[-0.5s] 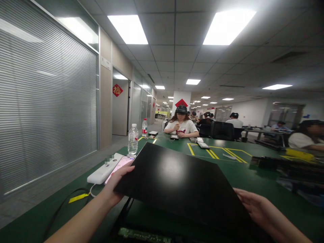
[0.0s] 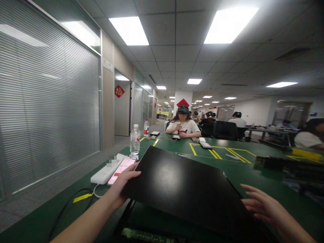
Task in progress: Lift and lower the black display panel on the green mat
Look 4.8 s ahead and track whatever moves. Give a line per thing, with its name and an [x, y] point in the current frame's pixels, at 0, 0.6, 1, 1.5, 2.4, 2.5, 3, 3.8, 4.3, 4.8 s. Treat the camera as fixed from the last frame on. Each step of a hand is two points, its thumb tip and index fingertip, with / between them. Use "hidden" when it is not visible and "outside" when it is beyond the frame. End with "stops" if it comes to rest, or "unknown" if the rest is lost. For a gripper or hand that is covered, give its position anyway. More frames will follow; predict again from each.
black display panel: [182, 184] [186, 187] [186, 191] [187, 193] [188, 192] [189, 192] [186, 188] [186, 190] [188, 190] [188, 192]
left hand: [143, 172]/[146, 163] [143, 180]/[144, 169] [146, 181]/[144, 174] [147, 183]/[146, 175] [147, 185]/[150, 178] [147, 185]/[150, 178] [147, 179]/[148, 170] [147, 182]/[145, 172] [147, 184]/[145, 175] [148, 186]/[146, 177]
right hand: [244, 190]/[239, 186] [246, 191]/[242, 188] [246, 191]/[242, 189] [247, 191]/[241, 189] [247, 191]/[244, 191] [246, 191]/[243, 191] unknown

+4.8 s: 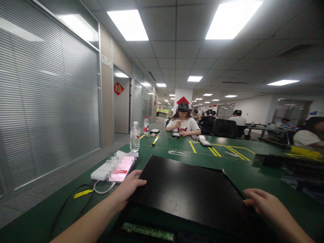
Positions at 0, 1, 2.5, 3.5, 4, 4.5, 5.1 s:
black display panel: [188, 188] [188, 189] [189, 194] stops
left hand: [148, 182]/[146, 173] [149, 179]/[149, 171] [145, 188]/[145, 186] [142, 188]/[144, 182] [146, 209]/[154, 185] [140, 233]/[156, 196] [134, 224]/[156, 198]
right hand: [244, 189]/[243, 193] [244, 196]/[241, 196] stops

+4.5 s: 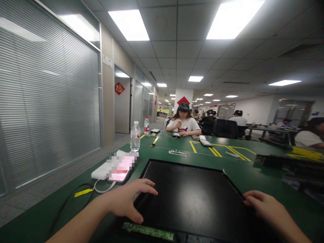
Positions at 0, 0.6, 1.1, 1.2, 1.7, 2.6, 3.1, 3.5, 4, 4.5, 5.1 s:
black display panel: [188, 194] [187, 194] [188, 194] [188, 194] [188, 192] [189, 189] [189, 188] [189, 188] [190, 186] [189, 187] [189, 189]
black monitor frame with green circuit board: [159, 234] [159, 234] [159, 234] [159, 234] [159, 232] [163, 222] [163, 222] [163, 223] [162, 226] [161, 231] [161, 231]
left hand: [140, 233]/[157, 195] [134, 223]/[156, 197] [142, 188]/[148, 180] [141, 187]/[147, 180] [135, 188]/[147, 179] [142, 176]/[141, 169] [144, 175]/[141, 167] [146, 174]/[142, 166] [149, 172]/[150, 169] [152, 176]/[152, 172] [153, 179]/[152, 175]
right hand: [245, 195]/[243, 198] [244, 195]/[242, 198] [250, 194]/[246, 196] [250, 197]/[247, 197] [250, 206]/[243, 198] stops

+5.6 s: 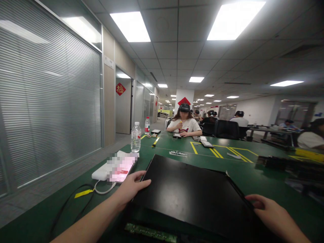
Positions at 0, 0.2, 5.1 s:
left hand: [155, 179]/[152, 174] [154, 179]/[152, 171] [148, 172]/[148, 170]

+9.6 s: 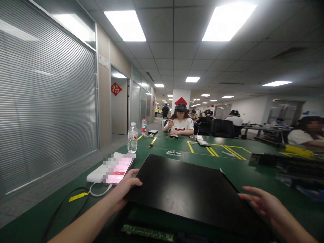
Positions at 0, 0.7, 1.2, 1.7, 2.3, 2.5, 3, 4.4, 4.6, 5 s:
black display panel: [185, 188] [185, 189] [185, 190] [186, 190] [185, 189] [184, 189] [185, 188] [186, 194] stops
left hand: [142, 184]/[142, 170] [144, 186]/[143, 173] [146, 187]/[145, 175] [145, 188]/[144, 176] [144, 186]/[143, 175] [145, 183]/[143, 175] [143, 180]/[143, 173] [138, 194]/[140, 187] stops
right hand: [244, 187]/[244, 187] [245, 189]/[244, 190] [243, 189]/[243, 192] [240, 191]/[239, 196] [240, 194]/[239, 197] stops

